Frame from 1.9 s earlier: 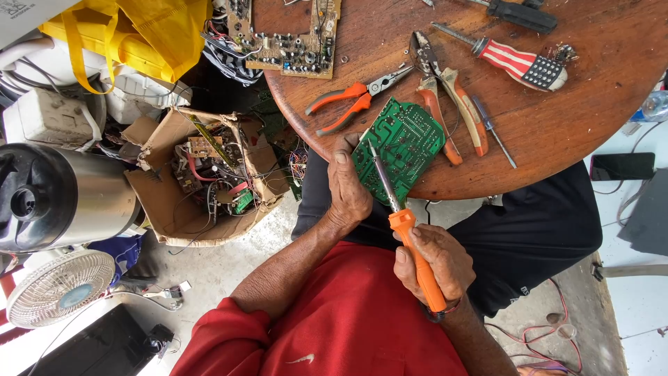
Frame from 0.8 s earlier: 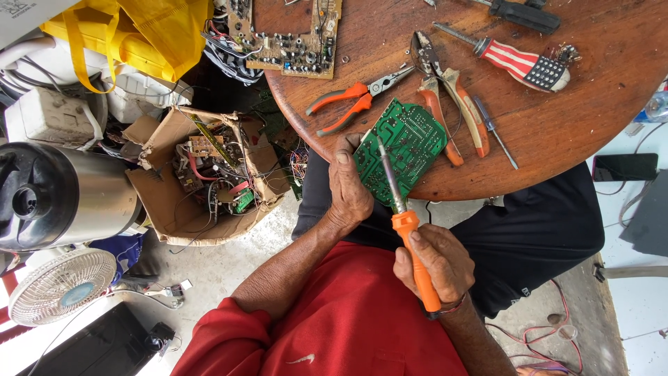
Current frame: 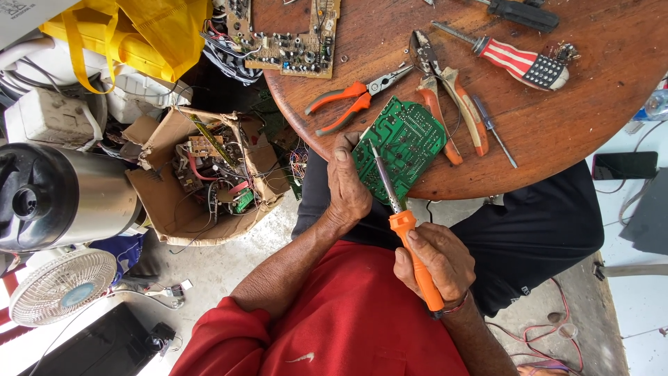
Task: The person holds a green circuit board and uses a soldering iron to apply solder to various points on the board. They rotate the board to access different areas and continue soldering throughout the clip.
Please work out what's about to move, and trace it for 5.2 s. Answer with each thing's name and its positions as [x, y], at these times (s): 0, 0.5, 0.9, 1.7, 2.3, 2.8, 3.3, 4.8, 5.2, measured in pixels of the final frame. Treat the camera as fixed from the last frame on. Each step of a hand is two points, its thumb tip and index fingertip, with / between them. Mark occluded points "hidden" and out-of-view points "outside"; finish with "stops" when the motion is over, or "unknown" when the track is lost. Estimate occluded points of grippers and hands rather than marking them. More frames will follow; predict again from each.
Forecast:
green circuit board: [400, 148] [392, 146] [413, 153] [416, 156] [407, 157] [406, 156] [403, 153] [398, 158] [392, 149]
orange-handled soldering iron: [403, 223] [428, 222] [445, 179] [454, 180] [441, 184] [434, 187] [421, 190] [420, 190] [404, 179]
small yellow box capacitor: hidden hidden hidden [401, 165] [391, 158] [391, 159] [373, 144] [372, 137] [366, 129]
left hand: [339, 152]/[367, 137] [331, 149]/[357, 137] [357, 149]/[389, 145] [401, 165]/[406, 156] [399, 161]/[399, 155] [391, 167]/[400, 157] [382, 149]/[380, 139] [379, 149]/[328, 128] [372, 140]/[331, 121]
right hand: [399, 250]/[411, 235] [415, 255]/[429, 240] [415, 200]/[424, 194] [422, 202]/[438, 195] [412, 201]/[423, 194] [408, 202]/[417, 199] [393, 208]/[406, 205] [408, 207]/[406, 206] [396, 199]/[391, 191]

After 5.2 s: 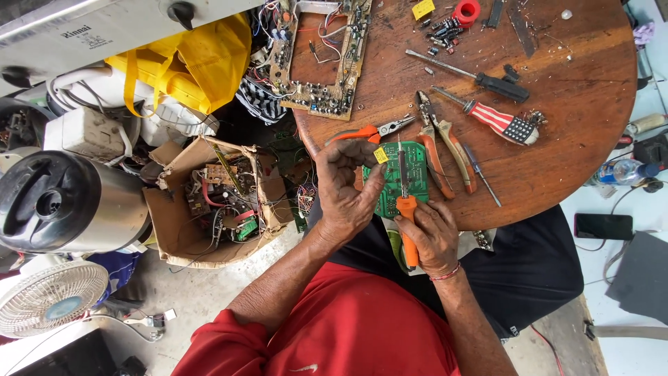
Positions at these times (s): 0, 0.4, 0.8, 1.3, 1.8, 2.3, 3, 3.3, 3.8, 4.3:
small yellow box capacitor: [380, 156] [382, 156] [388, 154] [390, 155] [390, 154] [388, 156] [386, 158] [386, 158] [385, 55] [423, 45]
left hand: [383, 165]/[353, 146] [384, 164]/[355, 141] [385, 159]/[366, 125] [385, 157]/[370, 126] [386, 159]/[369, 128] [387, 159]/[370, 130] [381, 162]/[366, 133] [384, 163]/[369, 133] [379, 59]/[382, 44] [393, 41]/[404, 19]

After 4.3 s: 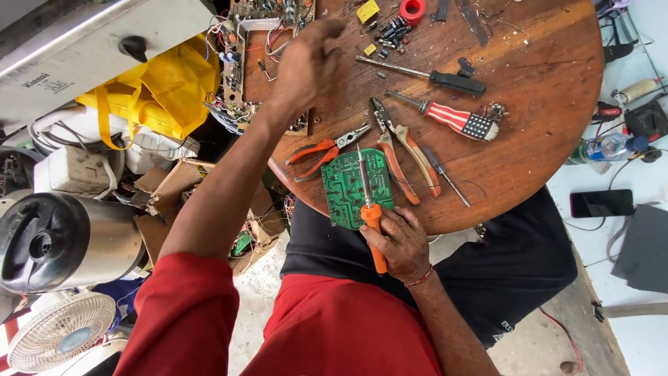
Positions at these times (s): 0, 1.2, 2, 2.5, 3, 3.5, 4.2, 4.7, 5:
green circuit board: [357, 188] [388, 191] [383, 199] [370, 206] [361, 203] [355, 203] [352, 170] [338, 171] [337, 174]
orange-handled soldering iron: [372, 214] [452, 192] [449, 198] [427, 224] [387, 239] [381, 233] [419, 270] [406, 267] [404, 268]
left hand: [337, 52]/[344, 28] [386, 224]/[379, 192] [389, 230]/[384, 204] [361, 211]/[326, 162] [343, 219]/[352, 227] [344, 230]/[352, 229] [366, 219]/[363, 207] [354, 200]/[348, 191] [362, 208]/[344, 180]
right hand: [368, 228]/[363, 228] [435, 214]/[457, 211] [434, 223]/[457, 217] [401, 241]/[421, 243] [374, 252]/[371, 259] [373, 252]/[365, 250] [399, 308]/[407, 285] [395, 301]/[404, 275] [402, 293]/[413, 274]

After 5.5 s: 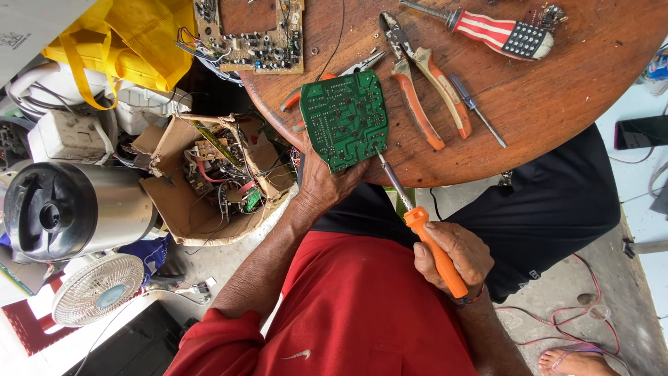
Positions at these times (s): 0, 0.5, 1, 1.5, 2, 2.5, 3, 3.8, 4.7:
right hand: [415, 243]/[426, 227] [414, 244]/[424, 227] [410, 245]/[419, 228] [407, 244]/[418, 225] stops

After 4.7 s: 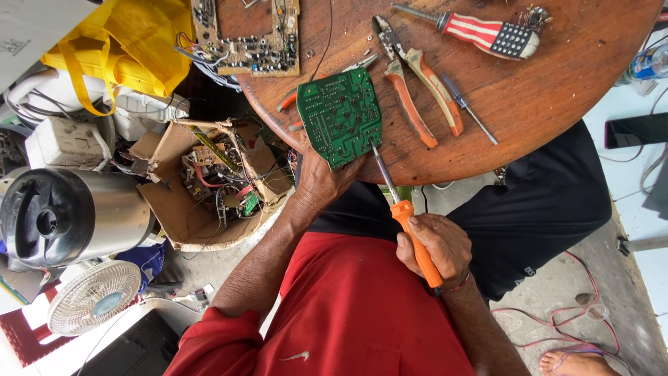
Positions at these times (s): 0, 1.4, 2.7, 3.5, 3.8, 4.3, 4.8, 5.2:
orange-handled soldering iron: [403, 213] [411, 215] [424, 198] [428, 190] [422, 198] [417, 205] [413, 206] [409, 208]
left hand: [372, 150]/[359, 130] [368, 150]/[359, 135] [360, 144]/[354, 132] [358, 142]/[353, 128] [359, 145]/[355, 132] [364, 145]/[357, 129] stops
right hand: [399, 236]/[408, 221] [409, 239]/[419, 222] [438, 217]/[435, 202] [446, 206]/[443, 189] [434, 218]/[436, 201] [421, 226]/[426, 207] [415, 228]/[419, 211] [411, 229]/[417, 213]

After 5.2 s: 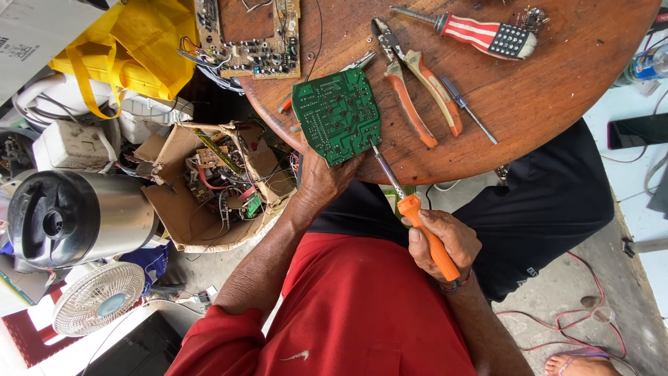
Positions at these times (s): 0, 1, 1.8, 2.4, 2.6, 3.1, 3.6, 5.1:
green circuit board: [336, 116] [338, 116] [337, 115] [337, 114] [337, 114] [336, 114] [337, 114] [345, 99]
orange-handled soldering iron: [409, 208] [403, 210] [401, 210] [403, 211] [402, 209] [405, 210] [415, 203] [437, 205]
right hand: [410, 229]/[417, 213] [399, 233]/[408, 218] [398, 234]/[405, 217] [400, 235]/[407, 218] [398, 233]/[405, 216] [402, 234]/[410, 218] [422, 225]/[425, 204] [447, 231]/[451, 209]

